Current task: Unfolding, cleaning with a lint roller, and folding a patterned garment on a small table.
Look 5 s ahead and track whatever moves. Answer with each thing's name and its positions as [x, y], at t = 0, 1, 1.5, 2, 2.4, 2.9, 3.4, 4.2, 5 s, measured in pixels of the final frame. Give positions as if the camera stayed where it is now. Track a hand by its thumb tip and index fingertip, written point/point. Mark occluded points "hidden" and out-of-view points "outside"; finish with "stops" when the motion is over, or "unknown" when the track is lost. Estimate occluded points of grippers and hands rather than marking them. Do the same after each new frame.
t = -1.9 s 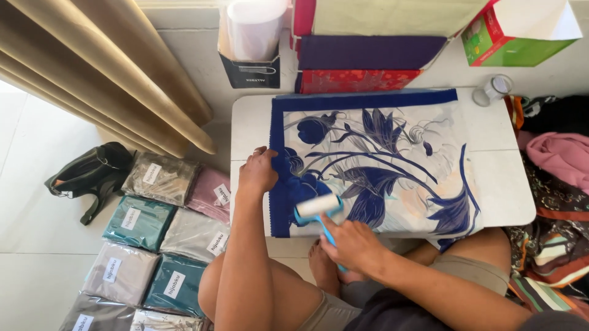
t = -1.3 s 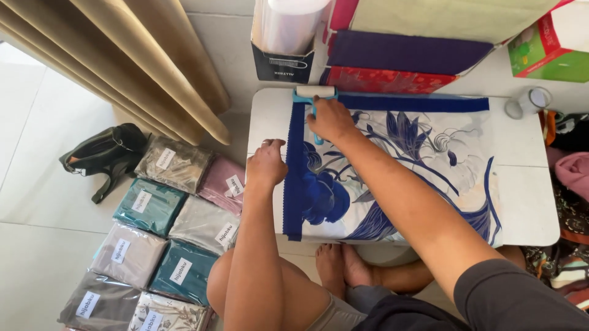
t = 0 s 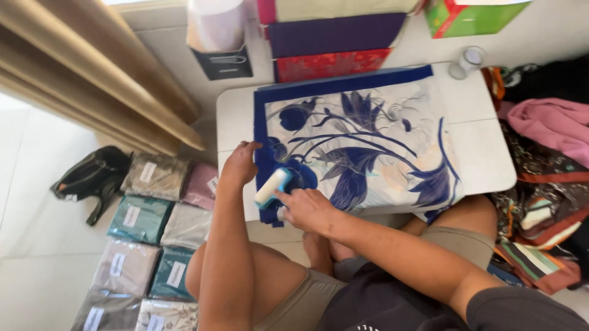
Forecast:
blue lint roller: [276, 190] [460, 172] [412, 101] [412, 110] outside [490, 11] stops
blue and white floral scarf: [354, 147] [341, 157] [341, 157] [349, 155] [348, 154] [350, 162] [353, 163] [348, 161] [347, 185]
left hand: [247, 167]/[259, 148] [266, 187]/[267, 167] [278, 180]/[272, 164] [280, 175]/[277, 158] [285, 169]/[277, 153] [277, 138]/[281, 127] [272, 116]/[273, 95] [253, 134]/[253, 124] [246, 197]/[259, 196]
right hand: [287, 209]/[278, 194] [491, 190]/[471, 175] [424, 117]/[421, 103] [434, 132]/[428, 106] [522, 10]/outside [413, 104]/[418, 93] [419, 99]/[423, 85] [444, 106]/[441, 98] [455, 185]/[442, 180]

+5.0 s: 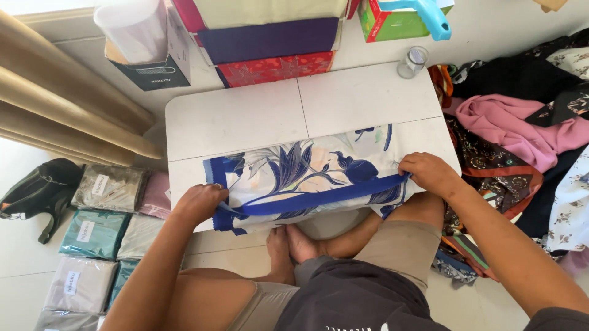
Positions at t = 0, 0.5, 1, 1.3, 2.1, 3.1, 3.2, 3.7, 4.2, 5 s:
blue lint roller: [421, 7] [421, 7] [421, 7] [421, 7] [421, 7] [421, 7] [421, 7] outside [397, 66] [374, 104]
blue and white floral scarf: [308, 182] [305, 177] [306, 160] [302, 139] [294, 138] [311, 152] [313, 147] [323, 144] [301, 150] [300, 156]
left hand: [207, 203]/[221, 200] [269, 184]/[258, 161] [269, 145]/[254, 119] [265, 121]/[250, 95] [252, 202]/[239, 168] [257, 164]/[248, 136] [254, 160]/[244, 132] [234, 163]/[225, 136] [236, 162]/[240, 139] [248, 163]/[242, 148]
right hand: [412, 174]/[400, 171] [355, 165]/[355, 140] [344, 129]/[348, 99] [339, 103]/[341, 73] [338, 147]/[342, 111] [434, 88]/[437, 70] [441, 50]/[460, 12] [414, 6]/outside [431, 94]/[428, 64] [392, 99]/[390, 92]

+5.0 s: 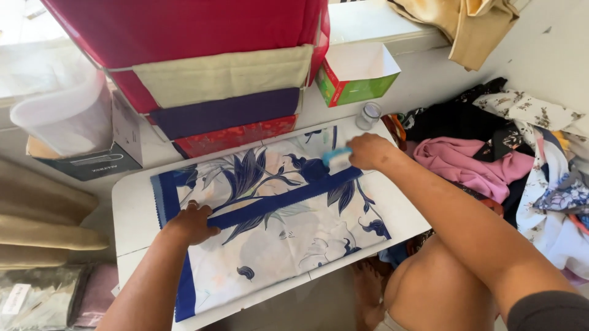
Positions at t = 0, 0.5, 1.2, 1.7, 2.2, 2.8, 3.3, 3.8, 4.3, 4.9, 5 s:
blue lint roller: [338, 156] [342, 170] [332, 177] [295, 169] [216, 195] [219, 174] [186, 174] [164, 173] [292, 141] [340, 142] [345, 144]
blue and white floral scarf: [271, 213] [270, 210] [269, 207] [274, 201] [268, 197] [263, 198] [258, 200] [257, 200] [275, 200] stops
left hand: [217, 229]/[208, 213] [212, 228]/[207, 211] [200, 232]/[198, 212] [183, 222]/[175, 207] [140, 204]/[154, 186] [157, 210]/[157, 187] [128, 208]/[136, 183] [144, 203]/[148, 162] [183, 209]/[178, 186] [212, 204]/[198, 179] [219, 215]/[207, 184]
right hand: [354, 151]/[350, 144] [362, 168]/[358, 161] [362, 173]/[344, 167] [321, 161]/[303, 163] [238, 187]/[220, 188] [239, 164]/[227, 165] [206, 161]/[191, 162] [189, 166]/[173, 165] [318, 133]/[305, 134] [361, 148]/[353, 138] [357, 152]/[353, 141]

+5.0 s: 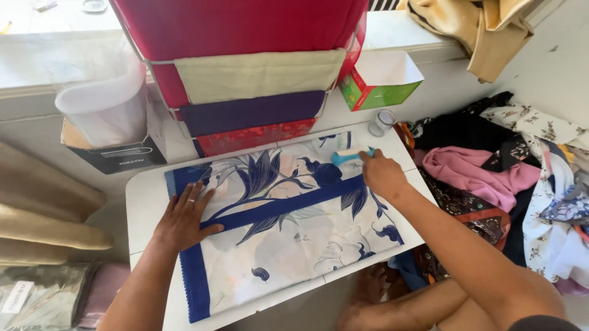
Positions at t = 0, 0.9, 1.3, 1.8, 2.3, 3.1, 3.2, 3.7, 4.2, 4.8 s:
blue lint roller: [352, 156] [378, 211] [381, 237] [344, 222] [196, 256] [264, 242] [303, 231] [358, 215] [196, 301] [336, 244]
blue and white floral scarf: [283, 213] [276, 222] [273, 222] [277, 215] [275, 212] [272, 212] [274, 211] [276, 212] [277, 210] [277, 215]
left hand: [222, 224]/[211, 191] [221, 236]/[217, 198] [241, 273]/[244, 236] [247, 299]/[247, 256] [158, 240]/[156, 210] [199, 298]/[188, 243] [201, 299]/[191, 242] [187, 257]/[175, 229] [153, 249]/[162, 237] [207, 298]/[198, 261]
right hand: [366, 165]/[361, 154] [391, 231]/[386, 213] [399, 256]/[390, 242] [371, 217]/[355, 210] [224, 251]/[202, 240] [295, 240]/[275, 230] [331, 230]/[312, 220] [387, 212]/[368, 203] [222, 295]/[203, 287] [361, 244]/[348, 233]

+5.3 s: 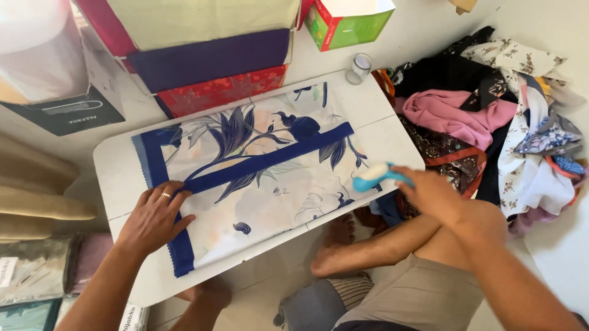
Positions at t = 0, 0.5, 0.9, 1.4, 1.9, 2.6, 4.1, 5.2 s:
blue lint roller: [375, 176] [360, 166] [338, 198] [326, 189] [306, 140] [288, 130] [322, 88] [217, 153]
left hand: [191, 216]/[186, 197] [189, 214]/[184, 190] [192, 215]/[187, 189] [192, 214]/[188, 188] [191, 213]/[187, 185] [187, 205]/[184, 187] [153, 193]/[154, 187] [150, 200]/[153, 176]
right hand: [397, 184]/[391, 170] [371, 178]/[370, 167] [353, 209]/[349, 196] [337, 204]/[335, 189] [318, 151]/[315, 137] [300, 136]/[295, 127] [337, 75]/[322, 77] [237, 143]/[220, 141]

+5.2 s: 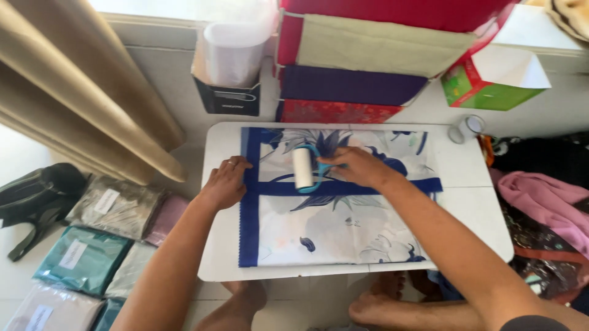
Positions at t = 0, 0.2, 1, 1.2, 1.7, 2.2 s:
blue lint roller: [307, 168] [381, 171] [454, 251] [473, 209] [481, 95] [503, 97]
blue and white floral scarf: [341, 195] [344, 198] [334, 200] [343, 206] [347, 214] [336, 201]
left hand: [239, 188]/[248, 169] [242, 189]/[250, 170] [254, 202]/[251, 172] [259, 203]/[257, 171] [262, 257]/[267, 237] [259, 296]/[267, 260]
right hand: [334, 167]/[318, 161] [407, 176]/[395, 166] [478, 268]/[469, 252] [504, 242]/[505, 221] [504, 107]/[514, 98] [432, 294]/[420, 259]

